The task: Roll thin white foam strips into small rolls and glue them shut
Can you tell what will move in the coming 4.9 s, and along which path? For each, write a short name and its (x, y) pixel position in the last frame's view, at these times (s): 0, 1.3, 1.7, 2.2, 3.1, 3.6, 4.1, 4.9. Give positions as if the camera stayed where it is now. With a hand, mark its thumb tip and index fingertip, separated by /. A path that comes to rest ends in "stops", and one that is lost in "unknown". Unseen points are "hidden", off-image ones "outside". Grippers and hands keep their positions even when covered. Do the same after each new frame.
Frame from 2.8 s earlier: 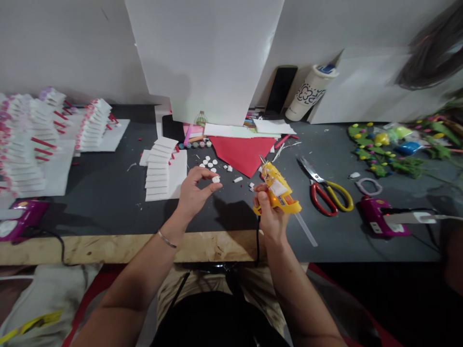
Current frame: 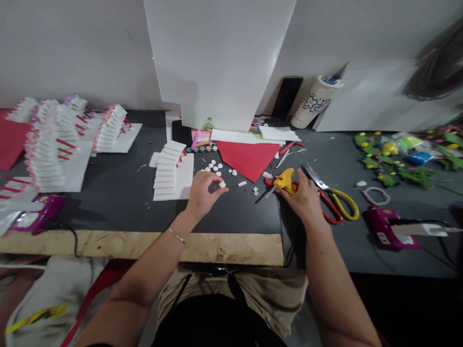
long white foam sheet: (275, 135) (275, 135) (275, 135) (275, 135) (267, 133) (267, 133) (265, 133) (264, 136)
left hand: (228, 188)/(221, 184) (217, 181)/(218, 187) (230, 190)/(231, 189) (237, 204)/(232, 208) (219, 187)/(218, 189) (231, 197)/(229, 200) (233, 200)/(231, 203) (233, 190)/(236, 192)
right hand: (275, 187)/(297, 170) (298, 178)/(295, 180) (274, 163)/(273, 161) (262, 138)/(265, 137) (269, 136)/(269, 138) (266, 139)/(268, 142) (263, 140)/(265, 142) (261, 135)/(262, 143)

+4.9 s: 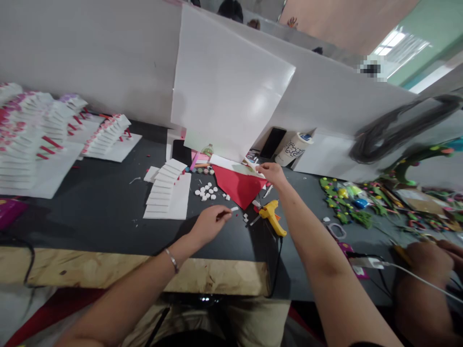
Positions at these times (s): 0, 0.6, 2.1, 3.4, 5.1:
long white foam sheet: (257, 169) (245, 174) (239, 177) (231, 208) (204, 201)
left hand: (230, 215)/(231, 217) (241, 174)/(238, 178) (229, 176)/(228, 170) (206, 192)/(213, 191) (198, 193)/(202, 189)

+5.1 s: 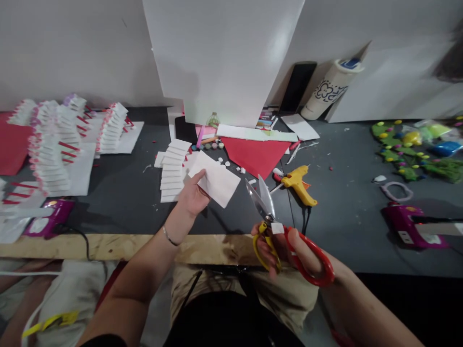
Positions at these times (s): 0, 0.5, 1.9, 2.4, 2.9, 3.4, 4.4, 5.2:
scissors with red and yellow handles: hidden (269, 227) (251, 200) (251, 201) stops
long white foam sheet: (214, 178) (217, 179) (216, 162) (215, 161) (214, 157) (225, 166) (220, 169) (225, 171)
left hand: (205, 171)/(211, 166) (208, 172)/(212, 166) (226, 174)/(220, 163) (225, 176)/(220, 161) (223, 176)/(218, 159) (234, 181)/(231, 172) (218, 169)/(222, 166) (228, 178)/(228, 171)

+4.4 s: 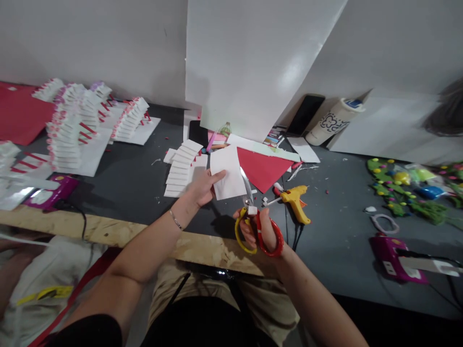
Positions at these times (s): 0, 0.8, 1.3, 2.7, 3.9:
long white foam sheet: (228, 173) (233, 175) (233, 176) (236, 185) (239, 192)
left hand: (227, 172)/(230, 171) (235, 181)/(235, 176) (236, 182)/(236, 177) (242, 186)/(241, 183) (246, 193)/(246, 189)
right hand: (265, 208)/(234, 217) (271, 209)/(233, 214) (271, 208)/(235, 213) (267, 215)/(250, 193) (274, 208)/(254, 191)

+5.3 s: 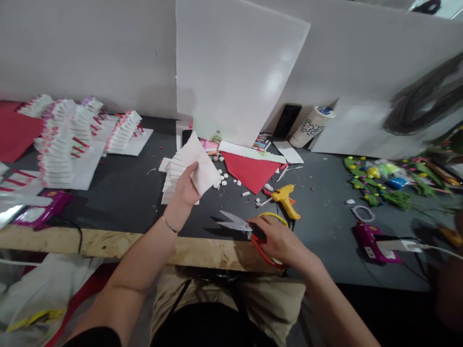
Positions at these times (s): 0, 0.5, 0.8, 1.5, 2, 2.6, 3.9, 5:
scissors with red and yellow handles: (250, 229) (264, 227) (264, 227) (270, 219) (280, 216) stops
long white foam sheet: (197, 165) (222, 172) (235, 184) (215, 208) (225, 213) (225, 213) (252, 178) (256, 181)
left hand: (199, 163)/(204, 161) (221, 174)/(225, 167) (231, 184)/(234, 177) (204, 204)/(201, 204) (207, 211)/(208, 211) (211, 237)/(217, 219) (219, 189)/(222, 184) (229, 196)/(224, 196)
right hand: (256, 239)/(248, 223) (271, 218)/(267, 206) (251, 192)/(247, 195) (269, 224)/(265, 209) (245, 218)/(243, 218) (238, 231)/(233, 219) (250, 188)/(251, 178) (233, 195)/(230, 195)

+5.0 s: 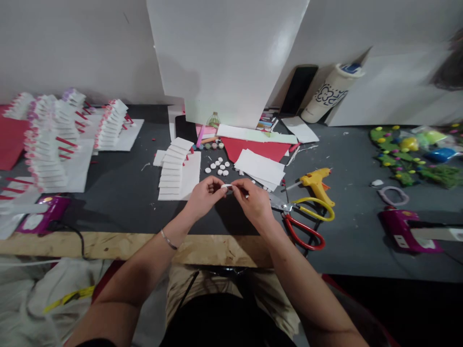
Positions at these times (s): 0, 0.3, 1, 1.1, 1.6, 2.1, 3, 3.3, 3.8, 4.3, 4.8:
right hand: (233, 188)/(231, 188) (237, 188)/(234, 188) (231, 192)/(228, 187) (231, 190)/(227, 189) (230, 196)/(233, 201) (229, 193)/(238, 197) (230, 195)/(233, 200) (230, 192)/(237, 195) (228, 194)/(231, 195) (230, 195)/(232, 198) (230, 194)/(234, 194)

